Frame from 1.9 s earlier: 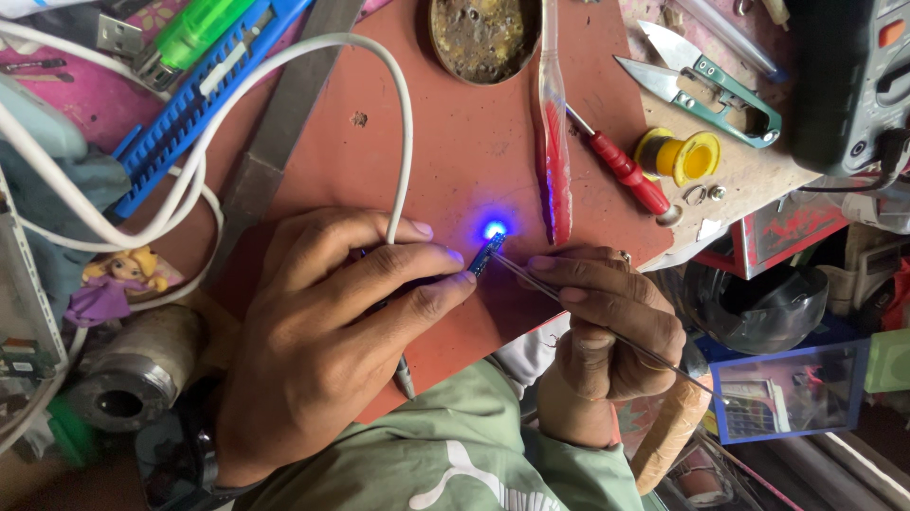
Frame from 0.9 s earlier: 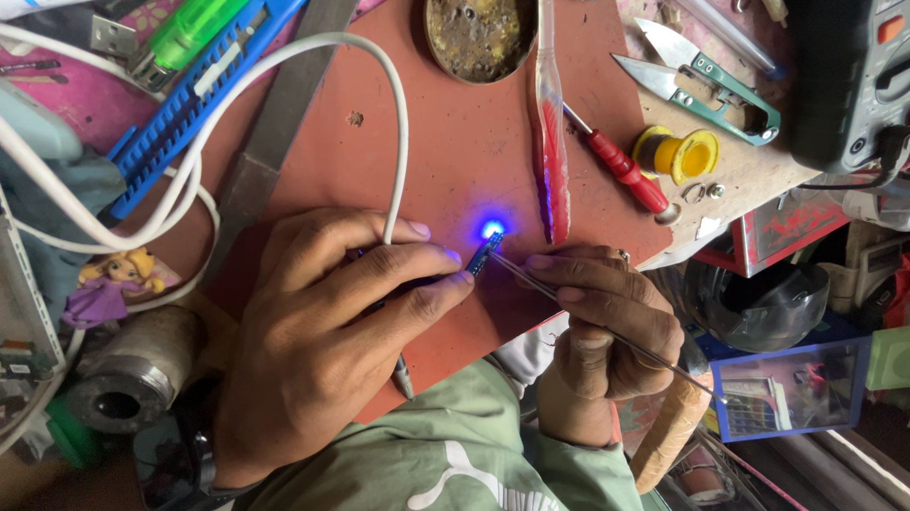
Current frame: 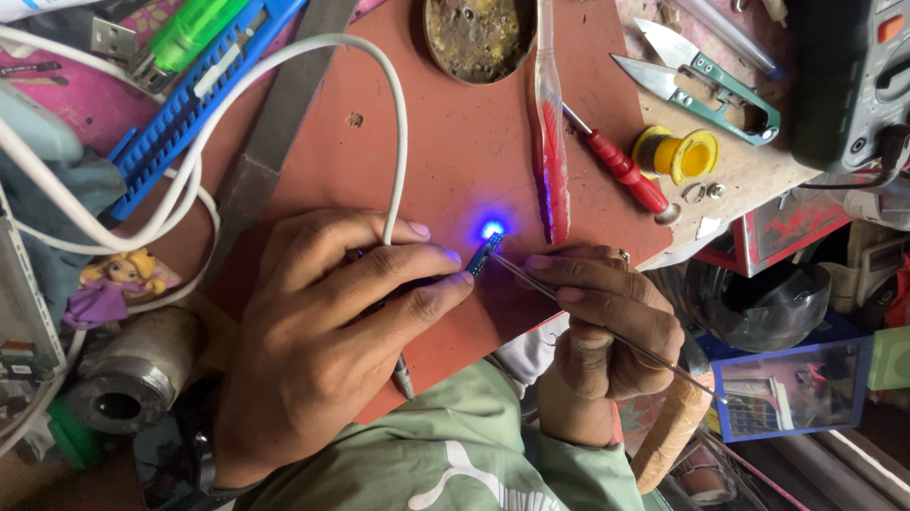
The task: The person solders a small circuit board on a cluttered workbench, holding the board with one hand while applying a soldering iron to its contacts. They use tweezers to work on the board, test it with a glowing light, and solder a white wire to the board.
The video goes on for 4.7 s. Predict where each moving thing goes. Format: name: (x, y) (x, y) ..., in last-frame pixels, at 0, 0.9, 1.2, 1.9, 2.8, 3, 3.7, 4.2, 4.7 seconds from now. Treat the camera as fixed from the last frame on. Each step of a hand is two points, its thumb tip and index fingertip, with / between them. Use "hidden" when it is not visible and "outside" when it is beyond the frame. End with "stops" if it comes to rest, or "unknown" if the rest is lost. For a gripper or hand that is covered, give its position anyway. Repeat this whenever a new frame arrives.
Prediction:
metal tweezers: (604, 326) (604, 326) (604, 326) (605, 327) (606, 327) (606, 328) (666, 334) (758, 348) (720, 361)
small blue circuit board: (485, 253) (484, 253) (484, 253) (484, 252) (484, 253) (484, 253) (484, 253) (485, 237) (480, 231)
right hand: (588, 326)/(591, 295) (591, 323)/(590, 295) (589, 330)/(589, 296) (587, 332)/(590, 298) (593, 337)/(587, 298) (596, 339)/(587, 298) (678, 355)/(675, 318) (760, 361)/(733, 324) (714, 367)/(696, 333)

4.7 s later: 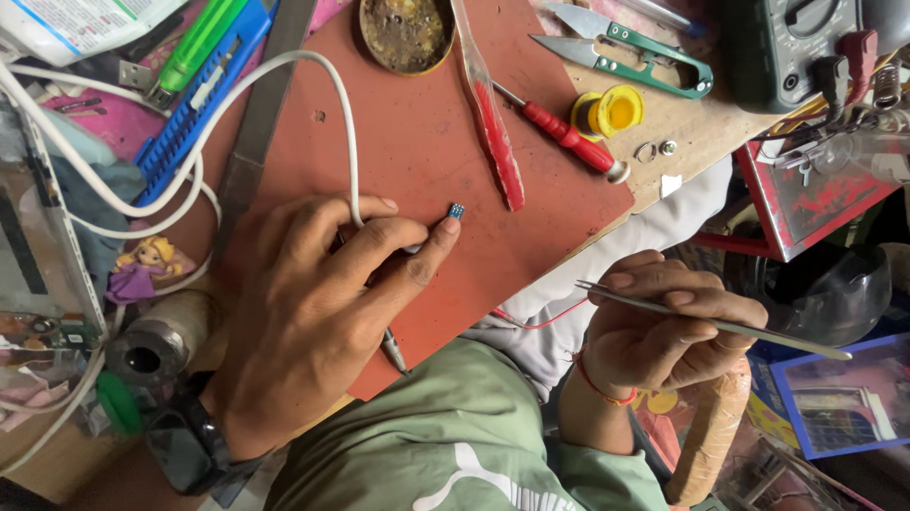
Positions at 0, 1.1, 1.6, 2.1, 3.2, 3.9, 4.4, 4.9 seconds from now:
metal tweezers: (714, 321) (538, 154) (525, 144) stops
left hand: (397, 287)/(451, 221) (388, 289)/(444, 225) (403, 290)/(445, 228) (412, 292)/(447, 232) (414, 295)/(443, 239) (415, 300)/(444, 243) (421, 312)/(446, 249) (417, 316)/(446, 250)
right hand: (713, 331)/(695, 303) (541, 211)/(568, 164) (499, 252)/(499, 235) (484, 284)/(471, 240) (489, 292)/(465, 241) (475, 271)/(480, 230) (471, 250)/(478, 227) (476, 246)/(484, 229)

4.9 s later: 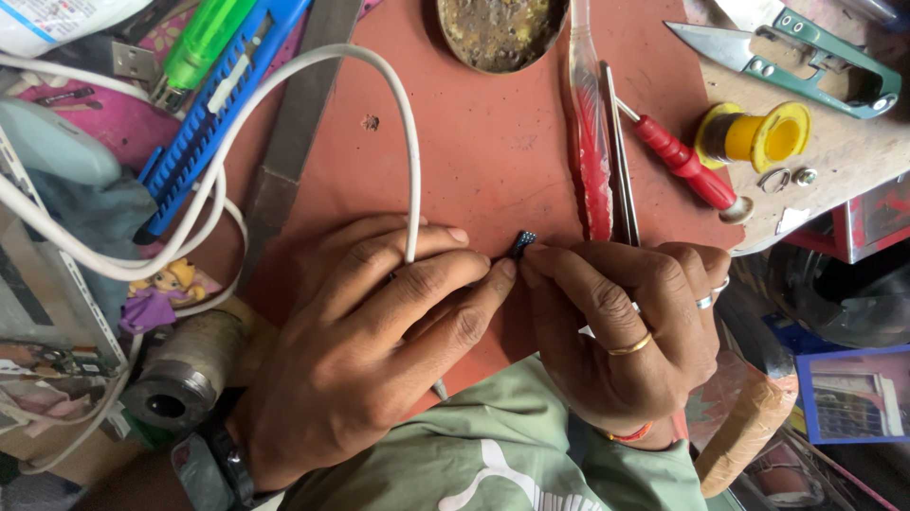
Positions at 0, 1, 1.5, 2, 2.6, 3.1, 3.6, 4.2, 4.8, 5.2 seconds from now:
metal tweezers: (620, 156) (620, 156) (620, 156) (609, 166) (612, 168) (640, 186) (652, 367) (624, 355) stops
left hand: (463, 340)/(503, 270) (457, 330)/(503, 253) (455, 324)/(498, 253) (453, 318)/(498, 254) (453, 315)/(499, 254) (451, 322)/(496, 254) (462, 335)/(496, 263) (465, 339)/(495, 270) (464, 328)/(498, 261) (462, 328)/(499, 260)
right hand: (531, 256)/(548, 247) (623, 253)/(679, 255) (599, 260)/(645, 249) (599, 256)/(644, 243) (599, 250)/(646, 235) (638, 247)/(670, 244) (573, 336)/(617, 346) (549, 320)/(596, 325) (548, 312)/(597, 322) (550, 311)/(599, 321)

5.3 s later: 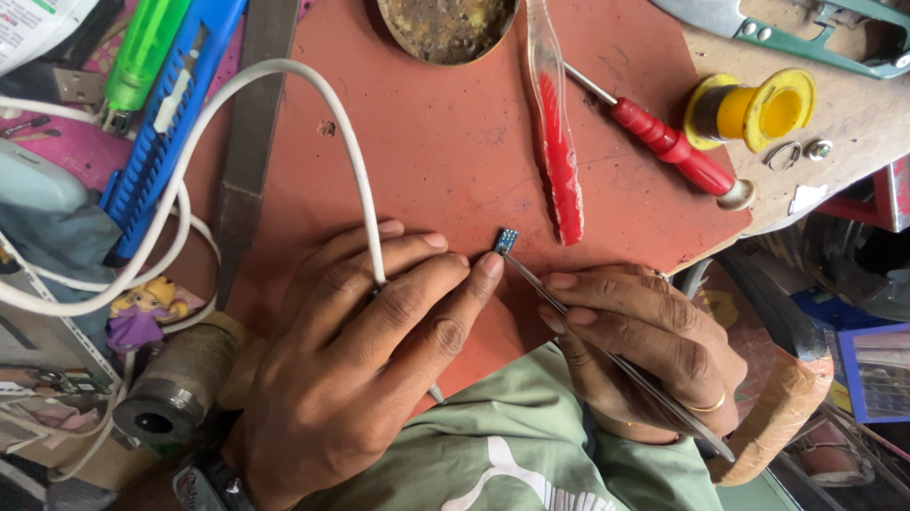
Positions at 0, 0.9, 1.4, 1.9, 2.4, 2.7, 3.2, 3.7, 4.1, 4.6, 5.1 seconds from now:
metal tweezers: (620, 356) (627, 354) (623, 361) (625, 356) (624, 356) (624, 357) (624, 357) (626, 356) (623, 358) (620, 361) (696, 352)
left hand: (454, 334)/(488, 258) (450, 326)/(490, 256) (452, 318)/(488, 253) (454, 319)/(487, 257) (460, 318)/(487, 257) (458, 321)/(488, 260) (457, 325)/(485, 258) (458, 323)/(485, 259) (462, 318)/(489, 260) (460, 318)/(487, 258) (450, 311)/(485, 251)
right hand: (549, 305)/(599, 314) (553, 302)/(607, 315) (552, 313)/(603, 323) (555, 306)/(603, 312) (554, 310)/(600, 312) (552, 308)/(602, 314) (553, 312)/(603, 314) (551, 309)/(602, 314) (551, 320)/(604, 324) (546, 316)/(599, 323) (634, 299)/(695, 291)

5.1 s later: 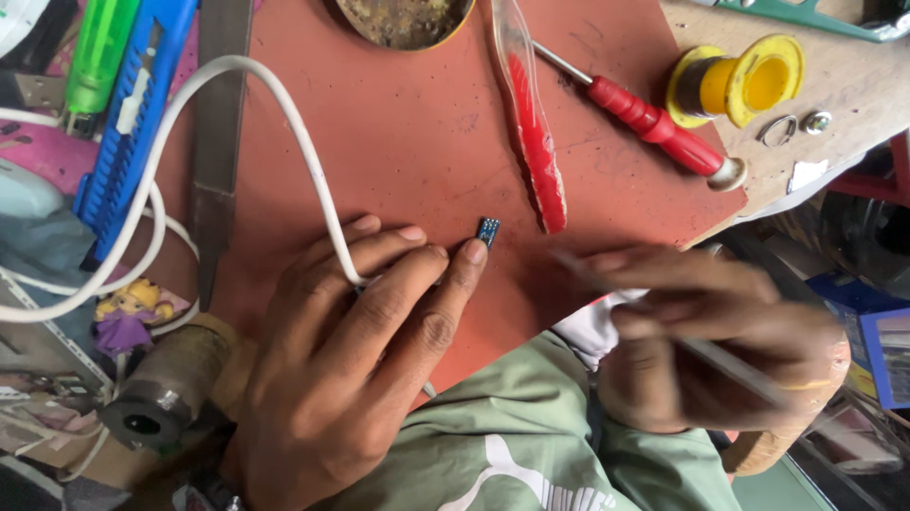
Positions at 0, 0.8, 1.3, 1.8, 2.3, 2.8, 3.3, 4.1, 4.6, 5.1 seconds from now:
metal tweezers: (690, 341) (578, 127) stops
orange-handled soldering iron: hidden hidden hidden hidden hidden hidden outside outside outside (807, 355)
small blue circuit board: (486, 231) (479, 214) (478, 219) (481, 230) (481, 231) (482, 228) (493, 222) (502, 221) stops
left hand: (438, 305)/(471, 243) (427, 295)/(467, 229) (422, 310)/(462, 230) (428, 311)/(464, 242) (431, 313)/(465, 240) (429, 314)/(464, 240) (423, 321)/(471, 231) (446, 316)/(476, 231) (444, 320)/(475, 236) (449, 309)/(477, 236)
right hand: (629, 287)/(692, 277) (882, 165)/outside (896, 207)/(879, 193) (876, 227)/(848, 221) (892, 241)/(851, 237) outside outside outside outside (770, 291)/(664, 296)

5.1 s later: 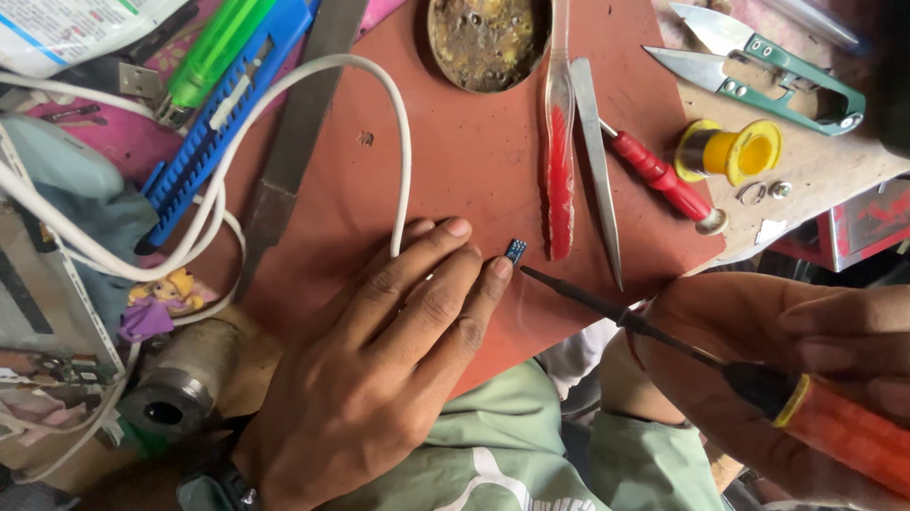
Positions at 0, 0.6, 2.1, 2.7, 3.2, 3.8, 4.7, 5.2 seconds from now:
orange-handled soldering iron: (761, 386) (755, 384) (750, 393) (752, 392) (749, 395) (764, 391) (750, 401) (753, 402)
right hand: (732, 328)/(640, 328) (732, 341)/(648, 331) (714, 326)/(658, 324) (747, 329)/(686, 318) (767, 337)/(656, 337) (766, 339)/(676, 350) (756, 338)/(674, 323) (775, 343)/(700, 313)

